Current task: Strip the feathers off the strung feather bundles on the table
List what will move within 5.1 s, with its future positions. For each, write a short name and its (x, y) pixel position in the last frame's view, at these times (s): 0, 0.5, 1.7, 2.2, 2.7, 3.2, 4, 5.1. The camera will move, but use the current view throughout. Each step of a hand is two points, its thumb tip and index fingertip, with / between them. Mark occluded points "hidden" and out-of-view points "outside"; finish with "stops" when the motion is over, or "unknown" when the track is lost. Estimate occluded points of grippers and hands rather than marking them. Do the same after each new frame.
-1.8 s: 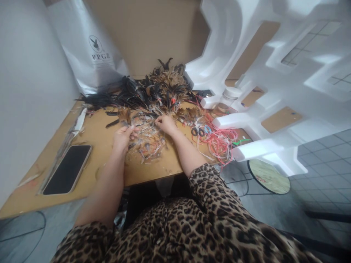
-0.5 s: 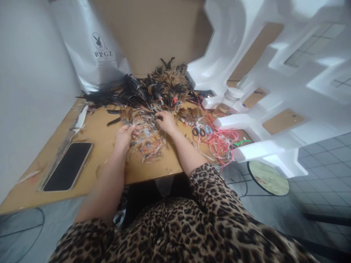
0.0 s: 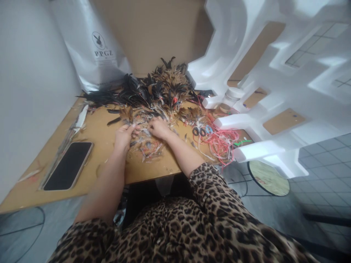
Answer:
small bunch of brown feathers: (127, 115) (127, 115) (134, 117) (134, 114) (133, 114) (138, 116) (144, 129) (145, 126)
tangled string of feathers: (144, 131) (144, 130) (145, 129) (146, 129) (144, 132) (147, 134) (137, 120) (137, 120)
left hand: (136, 125)/(137, 127) (138, 126)/(138, 126) (139, 126)/(139, 129) (139, 126)/(140, 127) (139, 126)/(139, 128) (142, 128)/(142, 131) (151, 139)/(152, 143) (150, 138)/(151, 142)
right hand: (150, 128)/(149, 130) (150, 123)/(149, 123) (143, 144)/(145, 147) (148, 144)/(148, 147) (149, 129)/(149, 130) (151, 130)/(150, 131) (147, 131)/(148, 132) (148, 131)/(149, 132)

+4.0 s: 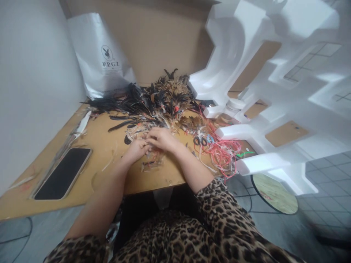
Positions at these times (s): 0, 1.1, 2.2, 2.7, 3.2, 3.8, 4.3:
small bunch of brown feathers: (145, 137) (145, 134) (147, 127) (179, 120) (181, 124) (180, 124) (178, 125)
tangled string of feathers: (141, 129) (141, 129) (141, 129) (150, 134) stops
left hand: (151, 147)/(151, 151) (150, 146)/(151, 150) (150, 138)/(152, 141) (152, 139)/(152, 138) (147, 136)/(147, 135) stops
right hand: (147, 139)/(148, 140) (148, 139)/(150, 140) (148, 134)/(150, 135) (177, 124)/(178, 125) (183, 130)/(181, 130) (171, 126)/(170, 127) (156, 132)/(155, 134)

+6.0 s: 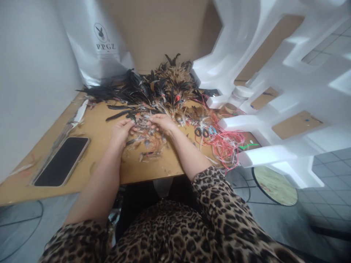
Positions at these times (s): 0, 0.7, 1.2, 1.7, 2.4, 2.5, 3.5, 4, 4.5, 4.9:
left hand: (135, 122)/(135, 123) (144, 125)/(143, 124) (135, 120)/(137, 123) (130, 119)/(131, 122) unknown
right hand: (149, 119)/(149, 120) (147, 115)/(149, 117) (156, 116)/(155, 115) (153, 117)/(153, 118) (145, 124)/(146, 120) (141, 124)/(142, 123) (158, 120)/(155, 119) (154, 122)/(151, 122) (150, 122)/(147, 122) (148, 123)/(144, 122)

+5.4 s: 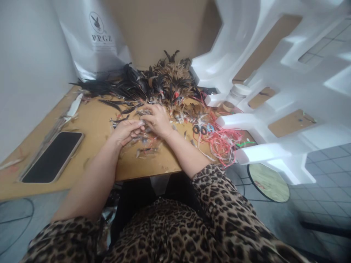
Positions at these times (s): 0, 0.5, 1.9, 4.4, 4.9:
left hand: (143, 124)/(143, 126) (140, 121)/(139, 121) (141, 121)/(139, 120) unknown
right hand: (143, 119)/(141, 118) (156, 126)/(153, 123) (144, 116)/(146, 119) (153, 116)/(155, 118) (150, 114)/(152, 116)

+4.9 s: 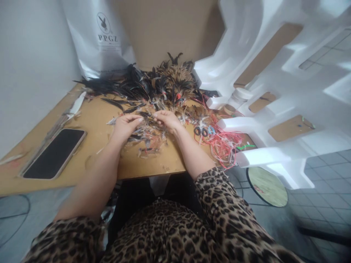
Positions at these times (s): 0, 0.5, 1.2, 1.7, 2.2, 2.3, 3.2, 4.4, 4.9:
tangled string of feathers: (148, 125) (142, 126) (144, 123) (139, 126) (143, 126) (145, 126) (149, 125) (148, 128) (147, 126)
left hand: (142, 120)/(141, 118) (139, 116)/(137, 118) (132, 114)/(130, 115) (131, 113)/(129, 115) (136, 117)/(135, 116) (141, 120)/(141, 121) (147, 128)/(147, 128) (147, 126)/(145, 128) (144, 121)/(144, 122)
right hand: (152, 114)/(154, 116) (147, 124)/(148, 126) (155, 118)/(155, 122) (142, 141)/(139, 137) (152, 126)/(151, 127) (153, 125)/(152, 126) (152, 116)/(152, 117) (145, 119)/(148, 121) (145, 116)/(148, 118)

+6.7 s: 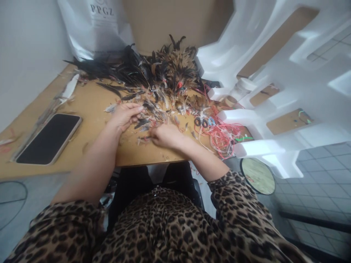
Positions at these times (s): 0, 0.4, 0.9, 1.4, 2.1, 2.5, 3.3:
tangled string of feathers: (149, 115) (146, 112) (144, 110) (145, 112) (147, 114) (148, 114) (152, 113)
small tuft of brown feathers: hidden hidden hidden (147, 98) (145, 100) (147, 101) (183, 105)
left hand: (144, 109)/(143, 109) (136, 104)/(134, 104) (139, 106)/(137, 106) (142, 107)/(140, 106) (144, 110)/(144, 108) (147, 112)/(146, 112) (142, 108)/(140, 108)
right hand: (155, 137)/(155, 138) (154, 105)/(152, 107) (152, 115)/(151, 116) (150, 102)/(150, 104) (145, 103)/(146, 104) (145, 105)/(145, 107) (184, 112)/(183, 111)

